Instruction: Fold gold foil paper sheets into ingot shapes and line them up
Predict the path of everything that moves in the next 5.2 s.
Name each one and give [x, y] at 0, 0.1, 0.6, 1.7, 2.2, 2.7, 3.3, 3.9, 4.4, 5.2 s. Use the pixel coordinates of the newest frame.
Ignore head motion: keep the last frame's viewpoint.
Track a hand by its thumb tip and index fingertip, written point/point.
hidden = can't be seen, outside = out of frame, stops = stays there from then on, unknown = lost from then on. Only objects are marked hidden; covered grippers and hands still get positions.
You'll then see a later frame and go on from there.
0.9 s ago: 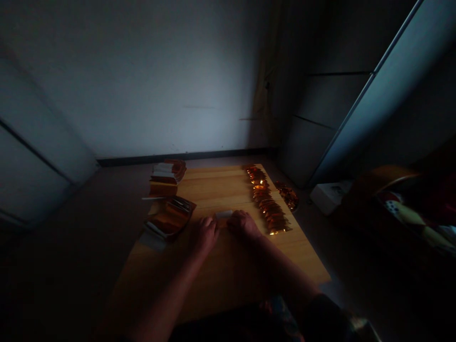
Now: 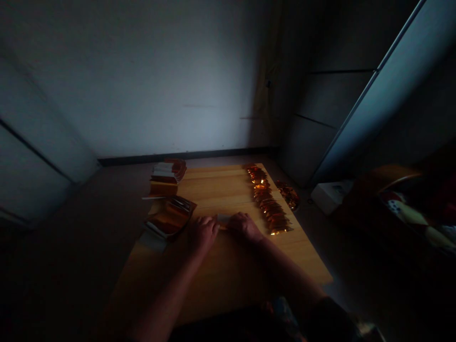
right hand: [229, 229]/[227, 229] [228, 230]/[226, 230] [228, 227]/[229, 227] [228, 222]/[231, 221] [234, 220]/[229, 220] [228, 223]/[225, 222] [228, 223]/[225, 222] [230, 222]/[227, 221] [223, 239]/[222, 239] [226, 237]/[224, 234]

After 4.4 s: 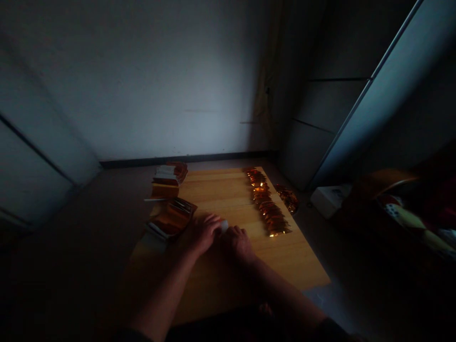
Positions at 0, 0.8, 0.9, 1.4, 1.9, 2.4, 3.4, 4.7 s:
left hand: [214, 230]/[223, 229] [215, 234]/[220, 230] [216, 234]/[222, 226] [217, 237]/[221, 229] stops
right hand: [223, 241]/[222, 241] [225, 239]/[223, 235] [224, 238]/[222, 238] [225, 236]/[222, 237] [222, 232]/[224, 230] [223, 231]/[225, 226] [227, 229]/[225, 229] [221, 239]/[217, 238]

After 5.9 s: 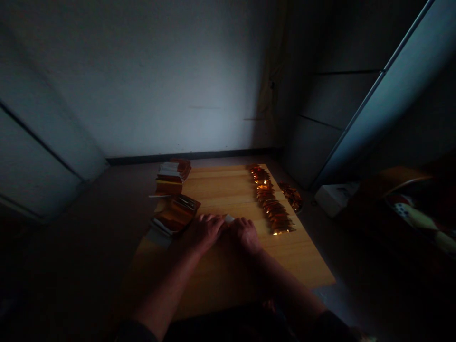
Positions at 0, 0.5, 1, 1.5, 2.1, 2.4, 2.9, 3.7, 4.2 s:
right hand: [232, 229]/[232, 229] [239, 226]/[237, 228] [241, 224]/[237, 225] [241, 221]/[238, 219] [240, 223]/[238, 223] [238, 224]/[237, 224] [240, 224]/[237, 224] [240, 220]/[237, 220] [226, 224]/[236, 219]

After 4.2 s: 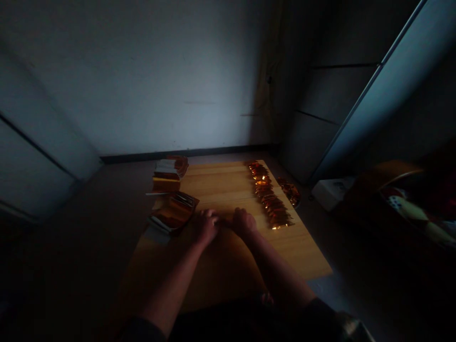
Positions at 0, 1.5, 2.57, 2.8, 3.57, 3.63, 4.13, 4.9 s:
left hand: [219, 222]/[220, 222] [218, 222]/[222, 222] [212, 223]/[217, 216] [213, 223]/[217, 215] [209, 233]/[217, 226] [209, 233]/[217, 226] [213, 233]/[217, 231] [225, 219]/[228, 220]
right hand: [225, 220]/[235, 215] [243, 217]/[241, 215] [217, 222]/[227, 215] [219, 222]/[227, 215] [217, 225]/[225, 214] [218, 225]/[225, 214] [227, 218]/[227, 216] [233, 216]/[234, 212]

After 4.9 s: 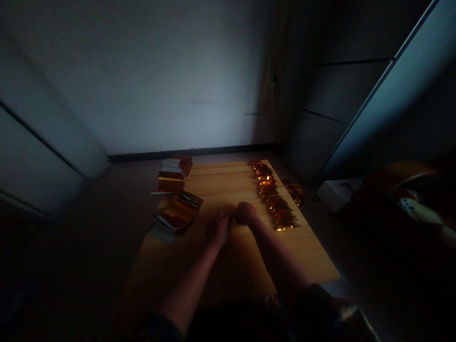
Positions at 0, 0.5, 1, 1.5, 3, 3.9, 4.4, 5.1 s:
left hand: [229, 220]/[232, 220] [234, 223]/[234, 221] [233, 222]/[234, 222] [233, 220]/[233, 218] [222, 216]/[224, 217] stops
right hand: [238, 216]/[238, 212] [242, 215]/[242, 215] [245, 219]/[248, 219] [248, 221]/[246, 218] [231, 217]/[233, 209] [239, 215]/[237, 218] stops

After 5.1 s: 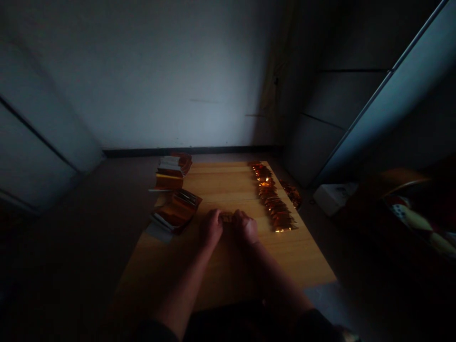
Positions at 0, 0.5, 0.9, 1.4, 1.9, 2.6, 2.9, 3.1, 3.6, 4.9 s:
gold foil paper sheet: [227, 219] [230, 217] [233, 216] [287, 236] [289, 234] [285, 230] stops
right hand: [236, 217]/[235, 219] [238, 219]/[236, 218] [238, 221]/[240, 213] [301, 240]/[296, 242] [301, 236]/[298, 239] [300, 233]/[294, 232] [264, 219]/[258, 219] [209, 211]/[207, 213] [203, 202]/[201, 203] [218, 212]/[216, 211]

